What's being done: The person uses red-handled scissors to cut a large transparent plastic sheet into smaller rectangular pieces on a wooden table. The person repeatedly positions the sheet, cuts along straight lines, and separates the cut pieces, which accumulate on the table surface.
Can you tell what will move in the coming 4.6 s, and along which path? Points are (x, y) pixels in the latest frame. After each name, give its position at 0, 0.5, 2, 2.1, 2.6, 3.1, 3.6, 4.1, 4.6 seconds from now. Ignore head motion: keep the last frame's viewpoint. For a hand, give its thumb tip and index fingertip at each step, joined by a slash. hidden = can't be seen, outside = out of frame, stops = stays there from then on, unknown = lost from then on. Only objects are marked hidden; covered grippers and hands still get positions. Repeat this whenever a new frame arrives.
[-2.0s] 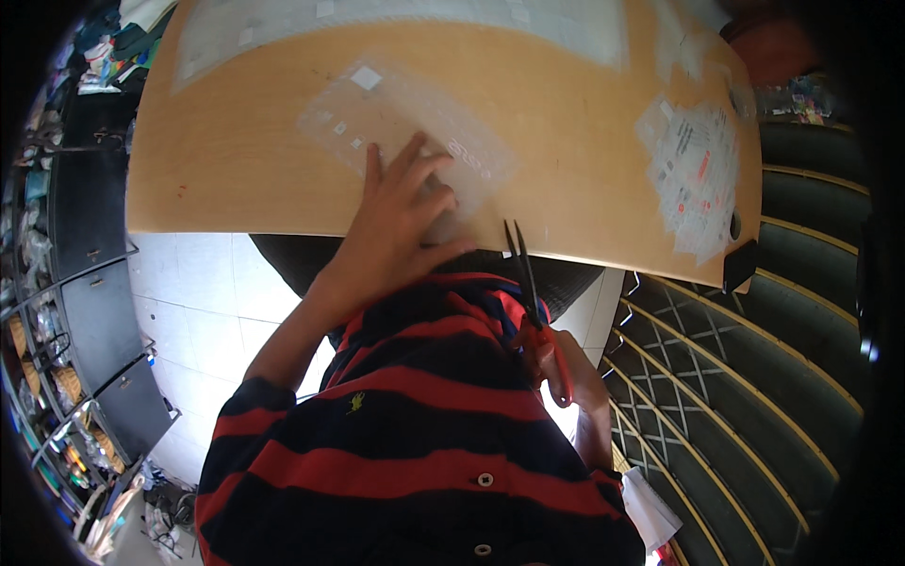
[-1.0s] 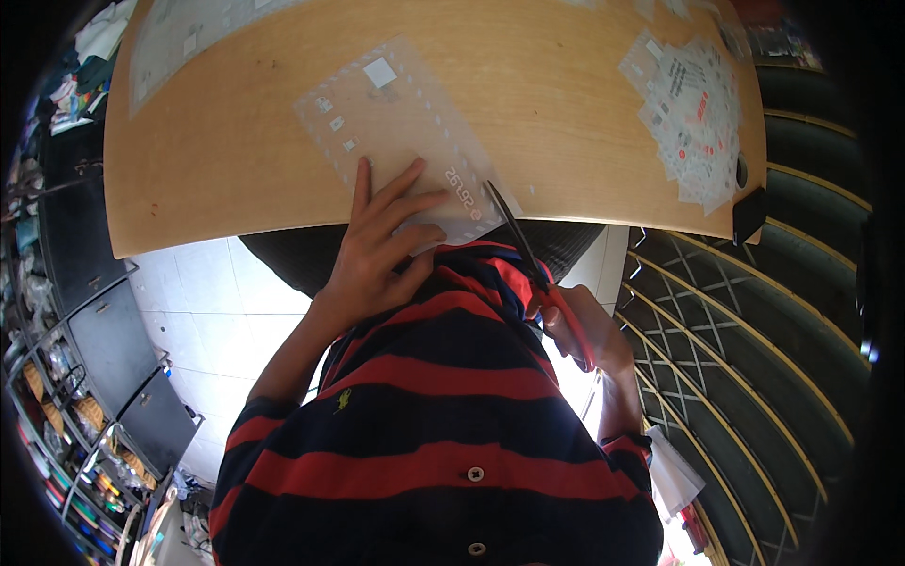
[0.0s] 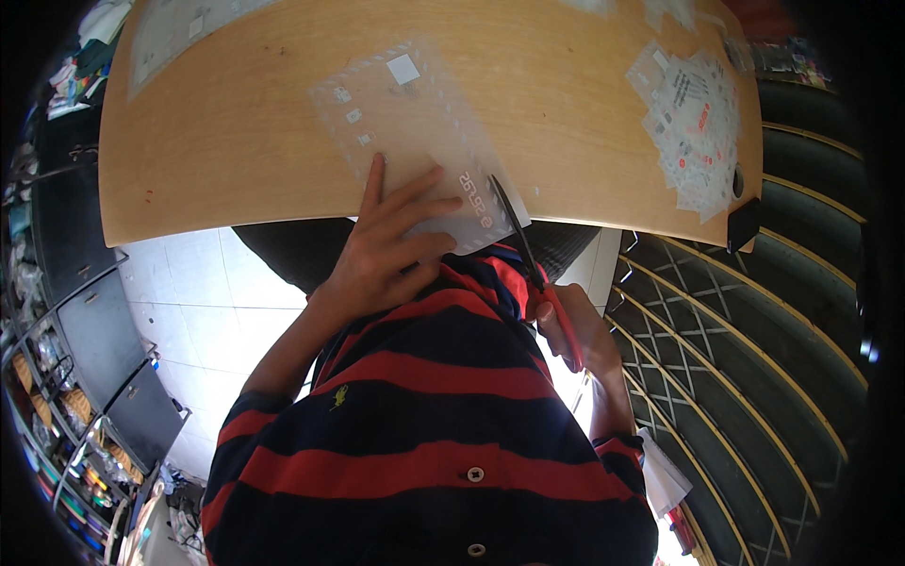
red-handled scissors: (540, 284) (519, 299) (517, 282) (515, 282) (513, 278) (521, 273) (529, 254) (516, 248) (506, 249)
clear plastic piece with striped border and white square: (419, 147) (416, 163) (427, 148) (420, 150) (429, 152) (444, 175) (455, 160) (436, 147) (427, 158)
left hand: (428, 251)/(441, 249) (388, 279)/(377, 240) (443, 238)/(430, 242) (443, 237)/(432, 241) (447, 249)/(439, 242) (451, 254)/(444, 241) (445, 242)/(438, 230) (414, 190)/(418, 197) (418, 175)/(418, 169)
right hand: (530, 309)/(539, 315) (518, 314)/(518, 334) (519, 303)/(499, 307) (511, 300)/(497, 305) (490, 295)/(490, 302) (504, 288)/(491, 294) (543, 268)/(500, 285) (529, 263)/(505, 302) (502, 263)/(490, 293)

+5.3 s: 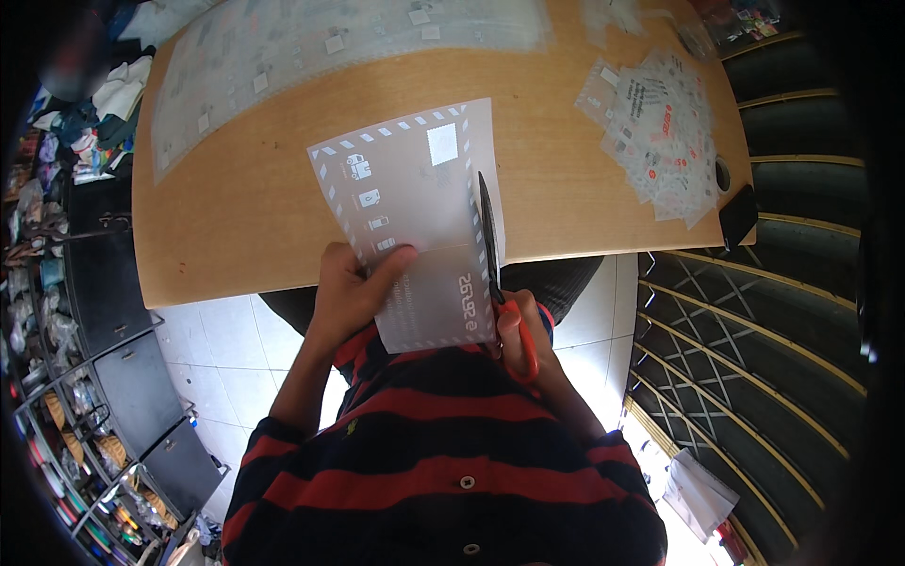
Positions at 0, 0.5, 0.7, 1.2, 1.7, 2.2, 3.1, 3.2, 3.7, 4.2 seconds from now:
red-handled scissors: (498, 291) (501, 277) (500, 268) (499, 249) (496, 219) (486, 184) (522, 205) (526, 199) (483, 299) (473, 305)
clear plastic piece with striped border and white square: (417, 229) (411, 221) (415, 221) (410, 208) (407, 209) (406, 209) (366, 178) (374, 173) (413, 137) (411, 155)
narrow clear plastic strip: hidden hidden hidden hidden hidden (485, 160) (461, 190) (463, 178) (451, 176) (451, 176)
left hand: (407, 252)/(411, 247) (411, 254)/(412, 244) (409, 253)/(410, 240) (409, 246)/(409, 231) (405, 247)/(406, 232) (398, 240)/(400, 229) (340, 176)/(346, 169) (350, 163)/(356, 160) (398, 110)/(401, 112) (405, 132)/(403, 131)
right hand: (497, 316)/(495, 330) (499, 301)/(495, 312) (503, 294)/(491, 304) (506, 277)/(479, 267) (494, 235)/(493, 271) (487, 195)/(484, 251) (540, 223)/(484, 252) (535, 221)/(486, 246) (471, 339)/(480, 328) (464, 340)/(475, 334)

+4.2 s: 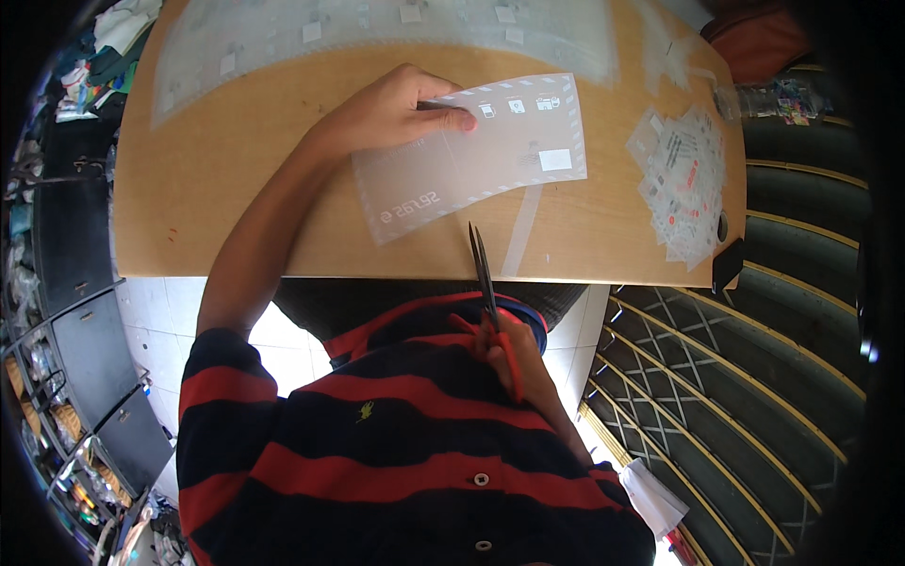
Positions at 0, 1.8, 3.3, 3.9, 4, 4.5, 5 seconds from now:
red-handled scissors: (493, 314) (486, 293) (486, 287) (489, 290) (489, 290) (484, 284) (500, 297)
clear plastic piece with striped border and white square: (471, 156) (491, 209) (483, 211) (486, 230) (486, 231) (490, 234) (546, 218)
left hand: (476, 132)/(463, 127) (501, 174)/(486, 170) (489, 169)/(462, 172) (458, 196)/(444, 190) (458, 197)/(445, 190) (457, 201)/(444, 195) (463, 143)/(446, 150)
right hand: (489, 350)/(486, 340) (468, 319)/(475, 321) (465, 315)/(475, 318) (483, 299)/(480, 325) (482, 295)/(479, 324) (481, 294)/(477, 332) (470, 321)/(473, 323)

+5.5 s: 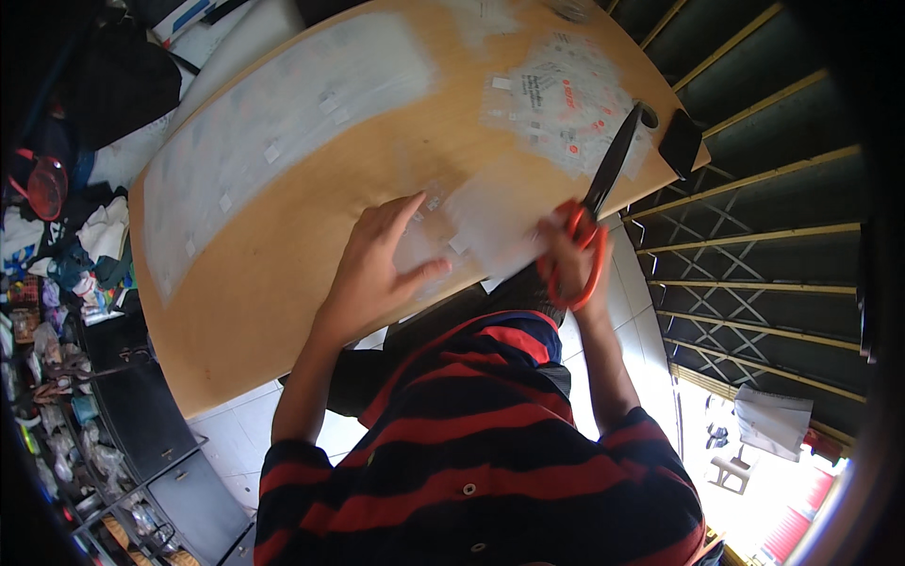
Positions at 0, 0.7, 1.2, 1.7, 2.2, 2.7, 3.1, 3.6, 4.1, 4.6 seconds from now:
red-handled scissors: (588, 212) (648, 174) (652, 212) (648, 232) (593, 173) (598, 202) (616, 237) (605, 233) (563, 225) (537, 224)
clear plastic piece with striped border and white square: (431, 238) (427, 261) (491, 115) (564, 107) hidden hidden hidden hidden hidden hidden
clear plastic piece with logo and text: (498, 219) (606, 145) (611, 145) hidden hidden hidden hidden hidden hidden hidden
narrow clear plastic strip: (407, 184) (407, 184) (407, 184) (407, 184) (405, 238) outside (469, 17) hidden hidden hidden
large printed transparent plastic sheet: (269, 127) (269, 127) (269, 127) (269, 127) (269, 127) (269, 127) (269, 127) (271, 121) (261, 132) (108, 182)
left hand: (445, 266)/(431, 211) (386, 302)/(399, 277) (442, 96)/(448, 101) (518, 148)/(497, 104) (381, 309)/(384, 273) outside (478, 53)/(477, 33) (403, 97)/(367, 63) (315, 107)/(314, 103) (63, 238)/(60, 228)
right hand: (547, 218)/(548, 230) (629, 164)/(614, 179) (633, 206)/(613, 216) (631, 228)/(606, 237) (578, 184)/(563, 197) (590, 209)/(573, 206) (603, 245)/(586, 237) (592, 248)/(584, 266) (550, 245)/(543, 257) (531, 248)/(526, 258)

